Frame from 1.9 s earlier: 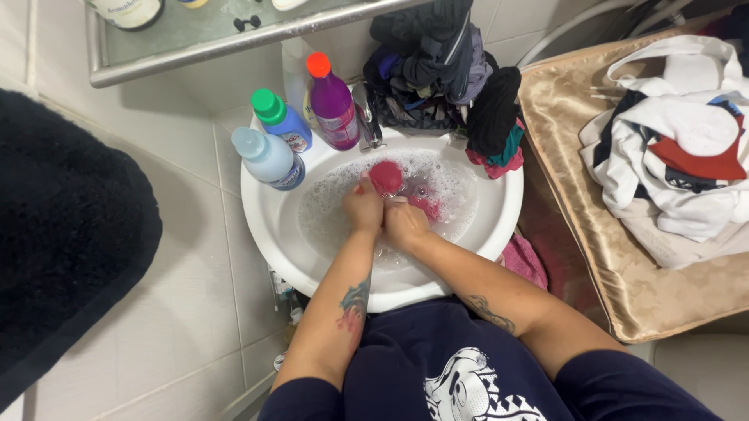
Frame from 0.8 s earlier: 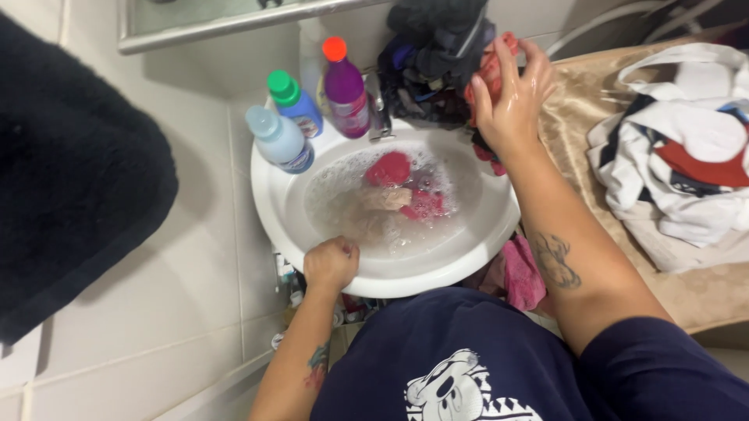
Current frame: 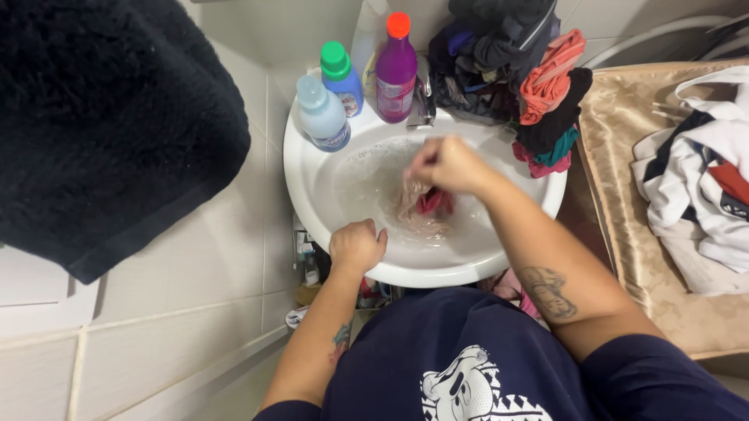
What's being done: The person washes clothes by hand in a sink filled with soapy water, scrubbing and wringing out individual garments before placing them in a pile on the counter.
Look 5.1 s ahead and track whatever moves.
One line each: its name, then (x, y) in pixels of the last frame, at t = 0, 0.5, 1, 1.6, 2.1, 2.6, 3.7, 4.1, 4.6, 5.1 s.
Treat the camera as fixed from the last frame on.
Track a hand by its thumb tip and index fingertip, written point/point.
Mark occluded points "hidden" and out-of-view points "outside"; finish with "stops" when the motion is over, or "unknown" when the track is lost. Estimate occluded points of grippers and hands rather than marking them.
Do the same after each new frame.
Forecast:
raspberry red garment: (434, 199) (426, 166) (418, 189) (437, 151) (431, 171) (429, 171) (428, 189) (430, 205) (421, 193) (573, 22)
left hand: (385, 231)/(370, 236) (386, 231)/(372, 234) (396, 225)/(384, 201) (441, 156)/(426, 133) (439, 155)/(436, 153) (422, 146)/(424, 144) (429, 131)/(424, 142) (457, 160)/(445, 178) (402, 150)/(408, 167) (393, 231)/(385, 226)
right hand: (410, 175)/(413, 174) (424, 144)/(420, 133) (422, 185)/(421, 188) (487, 133)/(463, 142) (417, 192)/(418, 186) (424, 185)/(420, 170) (452, 174)/(424, 182) (410, 211)/(410, 206) (416, 212)/(428, 179) (545, 46)/(623, 4)

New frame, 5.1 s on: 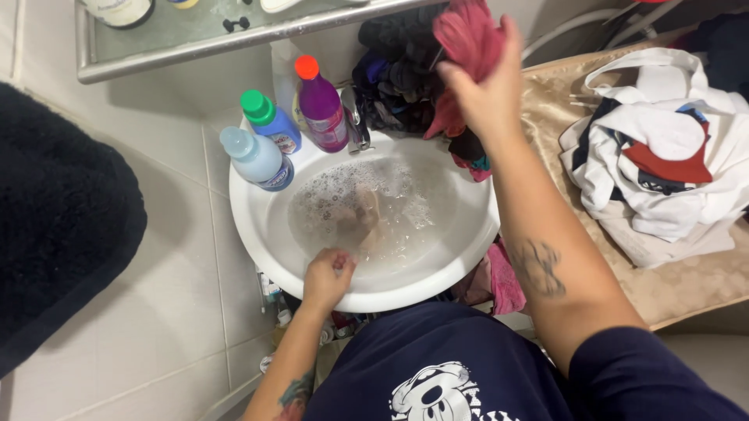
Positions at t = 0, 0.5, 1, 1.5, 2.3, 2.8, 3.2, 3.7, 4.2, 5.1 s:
raspberry red garment: (468, 42) (451, 60) stops
beige garment: (365, 215) (365, 215) (372, 218) (337, 198) (385, 220) (363, 202) (371, 183) (364, 183) (354, 188) (318, 252)
left hand: (355, 260)/(347, 255) (357, 262)/(350, 267) (359, 265)/(352, 272) (339, 206)/(358, 206) (371, 217)/(377, 221) (387, 222)/(370, 217) (368, 193)/(360, 180) (363, 171)/(364, 173) (345, 175)/(359, 180) (329, 246)/(321, 244)
right hand: (447, 68)/(504, 22) (431, 91)/(485, 20) (378, 241)/(370, 221) (322, 172)/(345, 183) (393, 192)/(403, 207) (363, 179)/(363, 188) (406, 143)/(398, 153) (375, 166)/(363, 191) (365, 174)/(361, 188) (380, 183)/(378, 182)

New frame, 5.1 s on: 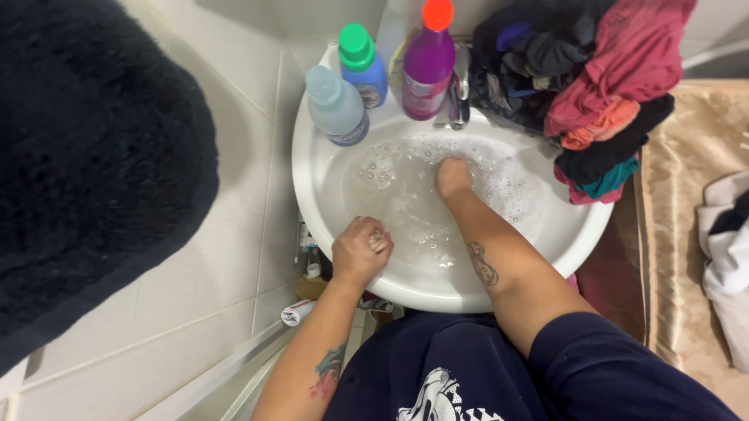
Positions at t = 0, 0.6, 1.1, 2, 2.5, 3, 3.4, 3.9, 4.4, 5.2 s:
beige garment: (377, 240) (383, 237) (384, 237) (437, 248) (452, 217) (444, 221) (452, 227) (498, 233) (638, 50) (599, 16)
left hand: (387, 234)/(380, 230) (385, 239)/(379, 232) (386, 238)/(378, 231) (454, 222)/(457, 214) (492, 167)/(468, 192) (451, 178)/(451, 193) (433, 204)/(424, 180) (384, 247)/(370, 250) stops
right hand: (448, 171)/(445, 167) (430, 170)/(443, 158) (449, 172)/(445, 168) (457, 239)/(410, 228) (432, 211)/(434, 202) (422, 227)/(431, 221) (445, 248)/(459, 204) (495, 247)/(509, 216) (644, 66)/(709, 19) (571, 28)/outside

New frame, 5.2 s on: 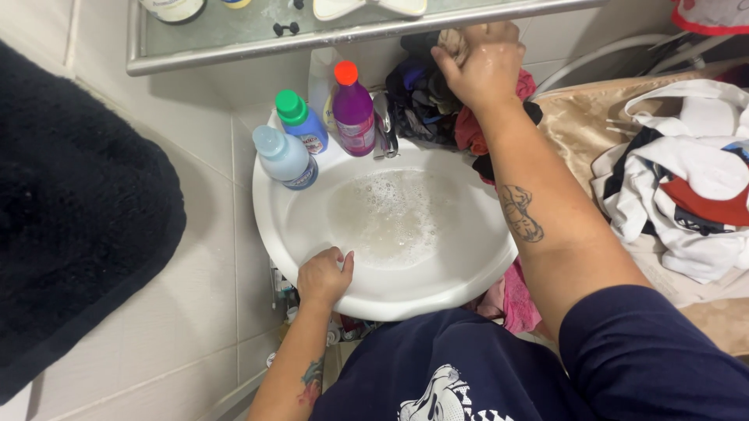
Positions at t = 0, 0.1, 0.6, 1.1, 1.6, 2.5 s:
beige garment: (459, 44) (457, 44) (459, 44) (462, 50) (480, 52) (480, 52)
right hand: (442, 56)/(459, 21) (438, 61)/(455, 22) (436, 74)/(460, 22) (439, 77)/(465, 16) (424, 230)/(427, 202) (447, 243)/(453, 238)

